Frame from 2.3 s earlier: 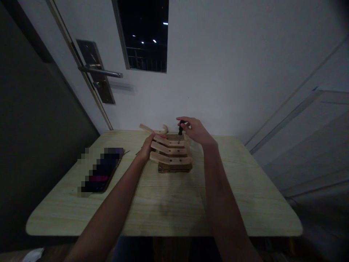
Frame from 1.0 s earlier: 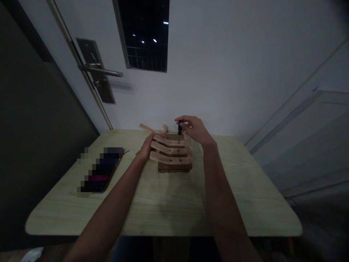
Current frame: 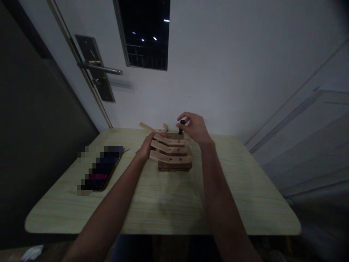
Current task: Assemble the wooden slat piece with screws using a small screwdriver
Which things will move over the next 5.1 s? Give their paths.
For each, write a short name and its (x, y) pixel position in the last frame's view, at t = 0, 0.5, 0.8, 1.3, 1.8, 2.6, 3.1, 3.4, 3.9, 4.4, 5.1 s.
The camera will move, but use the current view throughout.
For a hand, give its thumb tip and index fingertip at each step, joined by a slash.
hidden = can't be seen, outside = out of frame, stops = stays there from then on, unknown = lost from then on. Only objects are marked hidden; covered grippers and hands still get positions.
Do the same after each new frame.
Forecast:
small black-handled screwdriver: (181, 129) (180, 128) (182, 128) (181, 130) (180, 128) (173, 124) (176, 129) (178, 134) (183, 134) (182, 129) (179, 122)
small metal screw: (137, 152) (137, 152) (137, 152) (137, 152) (137, 152) hidden hidden hidden hidden (164, 135) (173, 135)
left hand: (155, 131)/(164, 136) (156, 130)/(164, 136) (156, 131)/(164, 136) (156, 130)/(164, 136) (156, 131)/(164, 137) (150, 132)/(154, 132) (142, 150)/(143, 146) (142, 149)/(145, 147) (146, 145)/(149, 144) (162, 134)/(165, 134) (169, 138)/(172, 139)
right hand: (177, 125)/(177, 121) (178, 125)/(175, 120) (177, 126)/(177, 125) (173, 127)/(179, 127) (175, 130)/(183, 128) (169, 121)/(173, 120) (175, 129)/(174, 124) (178, 135)/(173, 130) (181, 133)/(182, 128) (179, 126)/(181, 121) (176, 119)/(177, 116)

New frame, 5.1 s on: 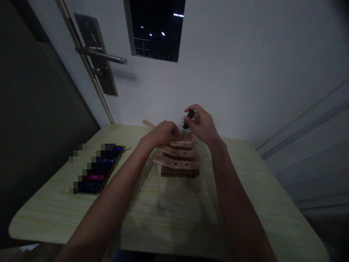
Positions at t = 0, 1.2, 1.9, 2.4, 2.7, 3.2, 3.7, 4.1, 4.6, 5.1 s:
small black-handled screwdriver: (188, 122) (185, 122) (184, 123) (183, 123) (181, 124) stops
small metal screw: (179, 135) (177, 137) (177, 138) (177, 138) (177, 139) (176, 140) stops
left hand: (175, 138)/(178, 140) (175, 142)/(175, 142) (175, 142)/(174, 142) (175, 142)/(173, 142) (174, 142)/(173, 142) (171, 140)/(173, 140) (168, 138)/(167, 143) (168, 138)/(172, 140) stops
right hand: (184, 118)/(186, 114) (181, 120)/(183, 116) (182, 122)/(182, 117) (181, 122)/(180, 118) (180, 123)/(176, 117) (180, 124)/(176, 118) (179, 125)/(175, 119) (175, 123)/(174, 116) (176, 123)/(174, 114) (179, 123)/(175, 115)

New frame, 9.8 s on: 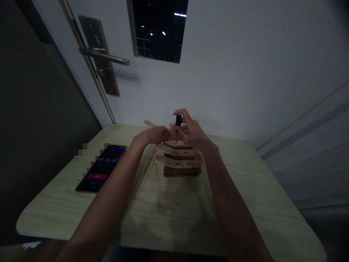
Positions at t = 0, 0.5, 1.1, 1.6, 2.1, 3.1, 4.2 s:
right hand: (177, 129)/(174, 118) (177, 128)/(175, 121) (178, 127)/(180, 122) (180, 130)/(179, 123) (179, 130)/(180, 122) (178, 131)/(180, 125) (176, 131)/(175, 119)

